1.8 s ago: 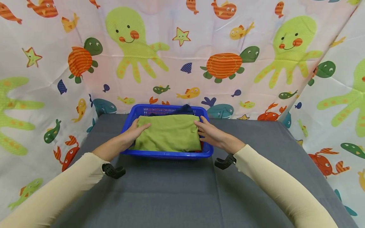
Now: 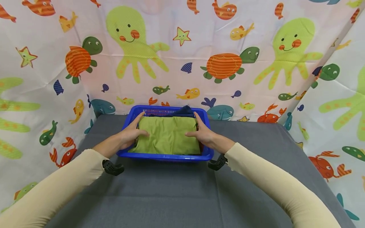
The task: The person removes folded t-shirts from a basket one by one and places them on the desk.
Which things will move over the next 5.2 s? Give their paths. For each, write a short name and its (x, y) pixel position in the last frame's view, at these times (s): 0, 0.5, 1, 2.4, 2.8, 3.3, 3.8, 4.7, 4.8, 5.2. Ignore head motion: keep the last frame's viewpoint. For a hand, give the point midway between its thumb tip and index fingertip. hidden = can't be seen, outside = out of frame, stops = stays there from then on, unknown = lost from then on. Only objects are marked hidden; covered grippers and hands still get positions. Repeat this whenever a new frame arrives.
folded lime green t-shirt: (167, 135) (168, 135) (168, 130) (171, 130) (171, 132) (172, 132) (173, 133) (174, 127) (175, 126) (181, 120)
left hand: (149, 123) (155, 129) (154, 126) (152, 125) (154, 126) (156, 126) (158, 128) (159, 121) (159, 119) (163, 113)
right hand: (192, 122) (186, 127) (189, 122) (192, 118) (191, 121) (191, 122) (191, 123) (197, 115) (198, 113) (205, 106)

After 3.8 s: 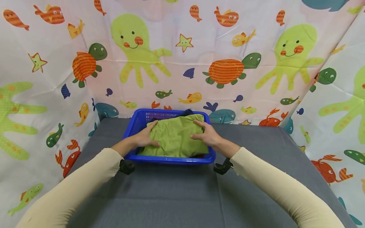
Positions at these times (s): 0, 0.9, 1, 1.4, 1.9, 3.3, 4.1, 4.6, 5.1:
folded lime green t-shirt: (175, 137) (176, 131) (178, 130) (183, 124) (202, 118) (248, 124) (256, 129) (254, 135) (250, 139)
left hand: (161, 131) (162, 124) (162, 123) (166, 117) (182, 109) (227, 114) (239, 119) (238, 124) (236, 124)
right hand: (193, 127) (199, 119) (200, 117) (207, 110) (226, 104) (266, 109) (271, 114) (268, 120) (264, 127)

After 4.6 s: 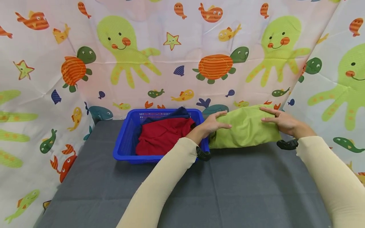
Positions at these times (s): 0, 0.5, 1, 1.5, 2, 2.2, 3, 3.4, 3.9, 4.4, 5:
folded lime green t-shirt: (245, 128) (242, 132) (243, 135) (242, 136) (241, 140) stops
left hand: (230, 118) (229, 119) (232, 122) (232, 123) (227, 121) (224, 121) (208, 124) (196, 128) (174, 132) (152, 128) (144, 123)
right hand: (260, 113) (256, 120) (257, 123) (257, 125) (261, 126) (255, 124) (230, 125) (220, 129) (207, 131) (195, 129) (189, 121)

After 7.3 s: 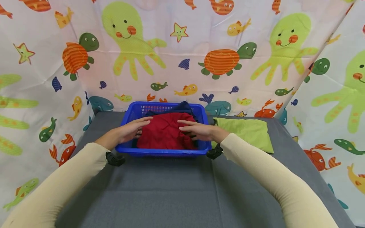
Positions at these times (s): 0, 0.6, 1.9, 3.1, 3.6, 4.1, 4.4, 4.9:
folded red t-shirt: (167, 131) (168, 131) (169, 131) (171, 126) (177, 123) (186, 123) (192, 123) (206, 123)
left hand: (153, 121) (159, 123) (160, 126) (158, 118) (162, 113) (167, 113) (173, 114) (188, 115)
right hand: (181, 125) (181, 125) (182, 125) (191, 115) (199, 112) (208, 109) (214, 109) (228, 109)

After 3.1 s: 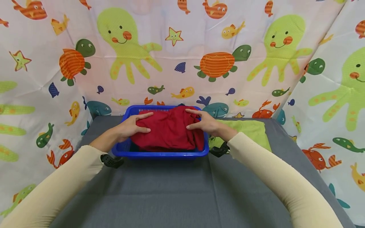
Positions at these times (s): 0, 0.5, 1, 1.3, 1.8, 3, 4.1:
folded red t-shirt: (168, 129) (173, 127) (182, 126) (188, 127) (202, 126) (235, 137) (264, 154)
left hand: (154, 121) (158, 116) (163, 117) (169, 117) (183, 118) (214, 130) (248, 150)
right hand: (188, 118) (196, 115) (204, 112) (210, 112) (224, 111) (256, 121) (282, 139)

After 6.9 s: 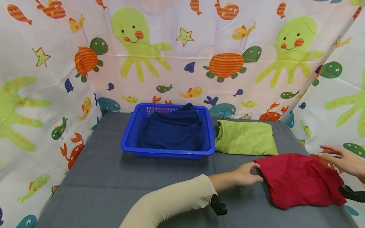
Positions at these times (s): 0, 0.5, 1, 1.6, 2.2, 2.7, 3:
left hand: (262, 173) (255, 169) (239, 162) (213, 147) (189, 134) (179, 129) (172, 128)

